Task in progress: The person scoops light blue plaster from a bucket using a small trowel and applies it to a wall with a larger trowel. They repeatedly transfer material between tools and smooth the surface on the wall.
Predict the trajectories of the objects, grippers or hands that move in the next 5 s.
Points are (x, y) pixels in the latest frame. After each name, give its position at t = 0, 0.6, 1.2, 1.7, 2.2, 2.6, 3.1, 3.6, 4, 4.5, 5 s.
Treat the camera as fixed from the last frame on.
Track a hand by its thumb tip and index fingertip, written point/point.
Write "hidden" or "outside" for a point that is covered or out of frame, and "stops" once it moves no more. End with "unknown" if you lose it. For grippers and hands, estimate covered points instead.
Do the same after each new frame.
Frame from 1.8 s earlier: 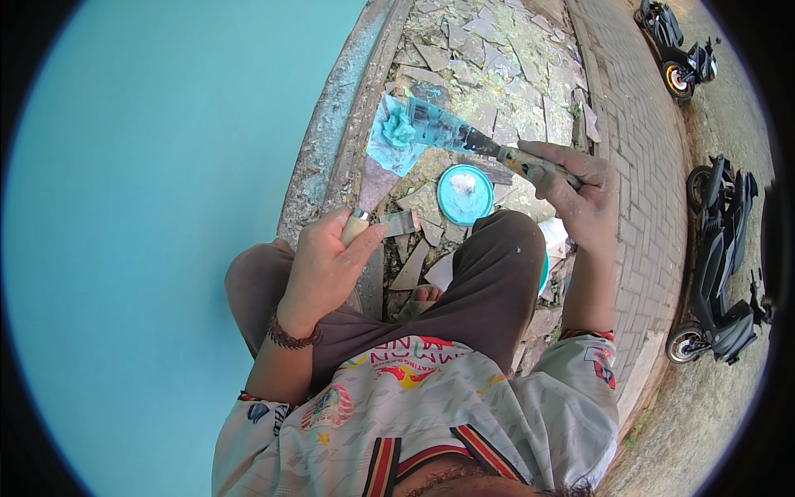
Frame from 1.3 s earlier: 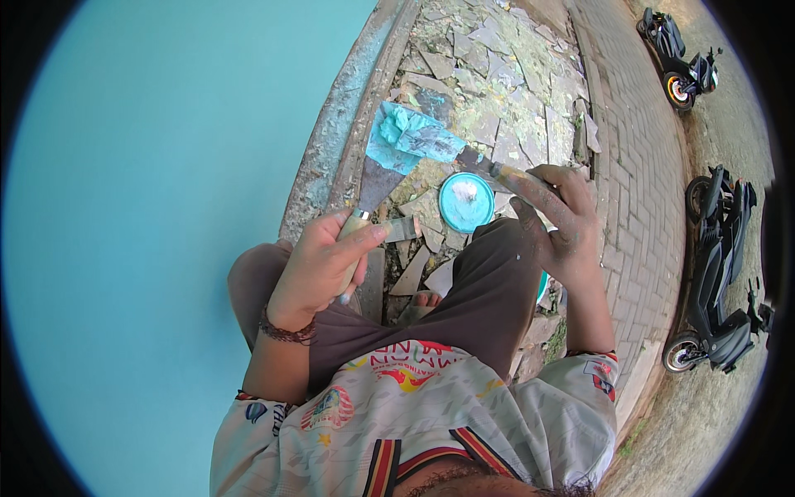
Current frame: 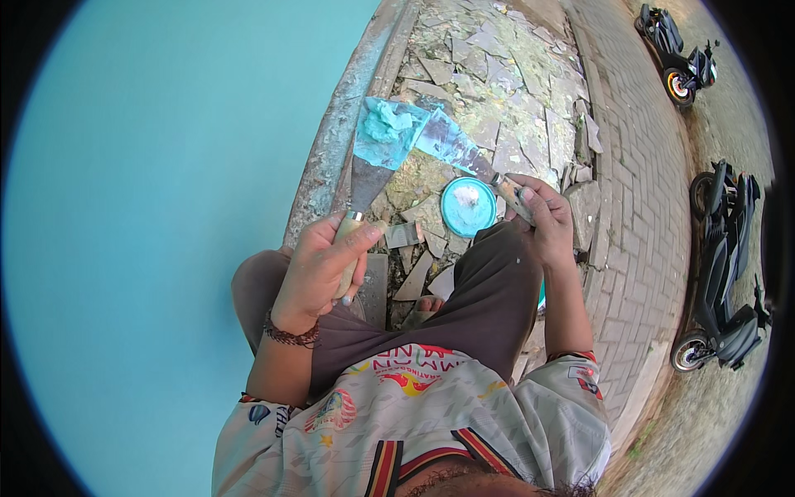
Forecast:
wide putty knife with pale wooden handle: (366, 184) (353, 175) (345, 173) (356, 177) (376, 190) (394, 206) (413, 215) (412, 217) (387, 207) (323, 202) (241, 300)
narrow putty knife with stained wooden handle: (482, 169) (505, 144) (437, 193) (462, 169) (498, 158) (507, 169) (523, 181) (477, 194) (449, 174) (451, 119) (378, 62)
left hand: (371, 225)/(369, 241) (363, 217)/(364, 230) (372, 213)/(368, 223) (376, 221)/(363, 235) (380, 239)/(366, 246) (395, 253)/(377, 266) (411, 259)/(390, 268) (407, 255)/(388, 265) (388, 241)/(376, 253) (353, 252)/(348, 263) (305, 372)/(297, 362)
right hand: (527, 188)/(508, 177) (541, 184)/(523, 170) (482, 227)/(465, 210) (505, 209)/(493, 189) (545, 168)/(531, 159) (549, 175)/(536, 165) (570, 181)/(562, 164) (524, 198)/(517, 175) (478, 168)/(465, 152) (488, 135)/(459, 131) (439, 93)/(409, 73)

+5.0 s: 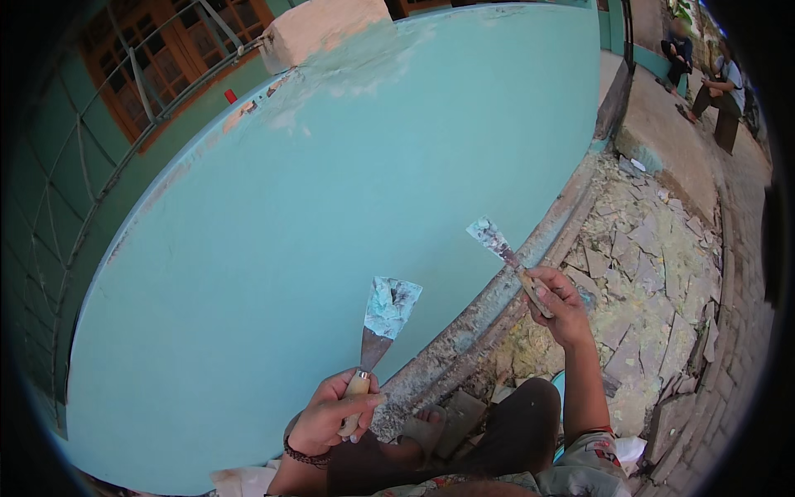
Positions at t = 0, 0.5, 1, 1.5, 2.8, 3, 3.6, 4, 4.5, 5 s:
wide putty knife with pale wooden handle: (375, 345) (402, 346) (426, 347) (409, 347) (412, 348) stops
narrow putty knife with stained wooden handle: (512, 261) (443, 93) (364, 45) (358, 34) (338, 33) (330, 25) (351, 34) (366, 27) (336, 16) (341, 20)
left hand: (376, 395)/(376, 391) (408, 394)/(405, 391) (428, 397)/(430, 393) (414, 397)/(418, 393) stops
right hand: (539, 292)/(530, 273) (486, 40)/(463, 44) outside outside outside outside outside outside outside outside

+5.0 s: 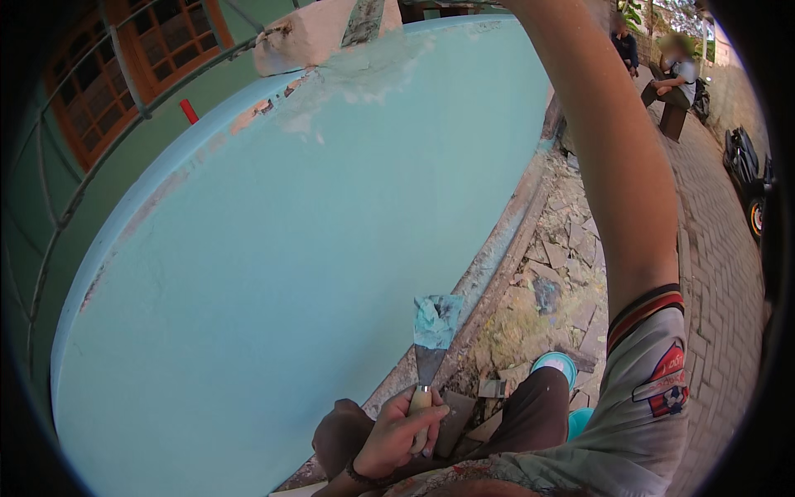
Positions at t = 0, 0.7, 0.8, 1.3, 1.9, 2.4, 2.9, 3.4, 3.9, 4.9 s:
narrow putty knife with stained wooden handle: (366, 15) (358, 20) (354, 19) (337, 17) (357, 16) (379, 18) (388, 16) (376, 22) (393, 29) (354, 23)

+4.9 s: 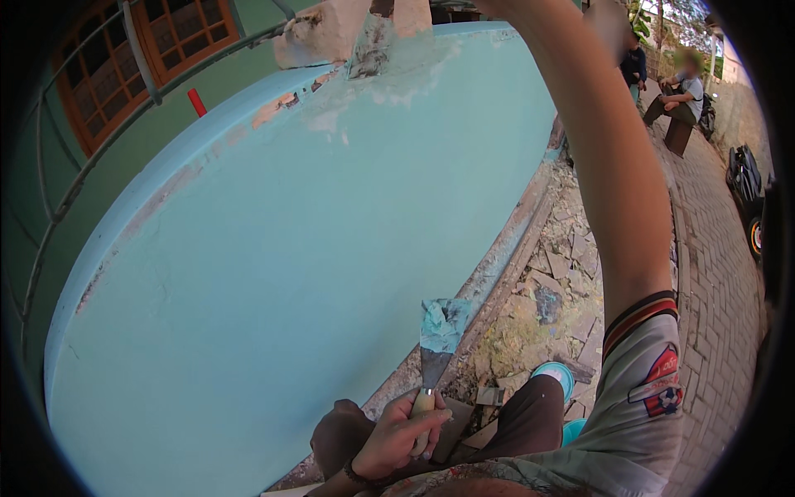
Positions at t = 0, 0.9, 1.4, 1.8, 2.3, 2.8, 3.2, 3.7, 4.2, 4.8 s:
wide putty knife with pale wooden handle: (434, 364) (432, 364) (429, 362) (430, 363) (428, 363) (427, 363) (431, 363) (430, 364) (448, 377) (460, 391)
narrow putty knife with stained wooden handle: (379, 20) (392, 16) (521, 79) (475, 97) (460, 119) (452, 119) (451, 122) (540, 223) (546, 319) (544, 327)
left hand: (444, 410)/(443, 408) (441, 412)/(440, 408) (440, 410)/(436, 405) (441, 410)/(439, 406) (438, 413)/(436, 407) (438, 413)/(435, 407) (441, 412)/(438, 406) (439, 408)/(434, 405) (449, 415)/(440, 416) (458, 427)/(448, 425)
right hand: outside outside (584, 70)/(551, 56) (498, 108)/(490, 88) (476, 140)/(473, 112) (462, 141)/(460, 113) (465, 149)/(464, 115) (601, 255)/(570, 221) (581, 340)/(566, 317) (560, 339)/(564, 326)

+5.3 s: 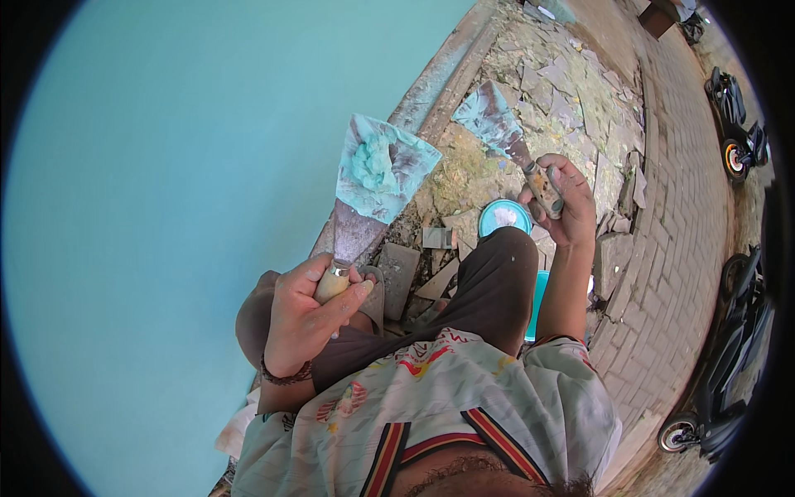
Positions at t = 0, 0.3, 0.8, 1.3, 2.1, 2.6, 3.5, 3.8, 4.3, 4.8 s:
narrow putty knife with stained wooden handle: (519, 153) (508, 209) (453, 193) (419, 181) (436, 142) hidden hidden hidden hidden hidden
left hand: (365, 284)/(356, 285) (363, 278)/(354, 277) (371, 272)/(360, 262) (378, 273)/(359, 265) (377, 270)/(357, 266) (378, 272)/(367, 272) (376, 276)/(364, 268) (373, 275)/(362, 273) stops
right hand: (558, 169)/(539, 159) (554, 237)/(545, 204) (512, 207)/(507, 187) (479, 178)/(473, 165) (522, 127)/(500, 124) unknown

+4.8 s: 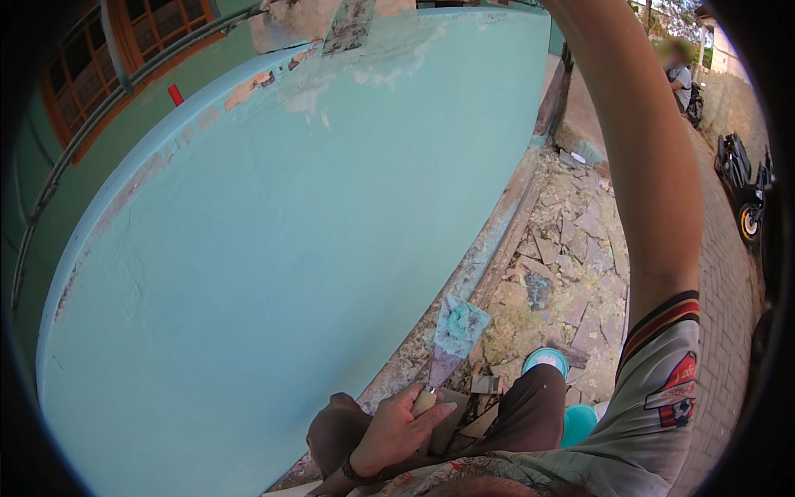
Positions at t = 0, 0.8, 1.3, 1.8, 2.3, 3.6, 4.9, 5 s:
narrow putty knife with stained wooden handle: (354, 16) outside (393, 12) (397, 11) (407, 9) (387, 16) (373, 5) (367, 3)

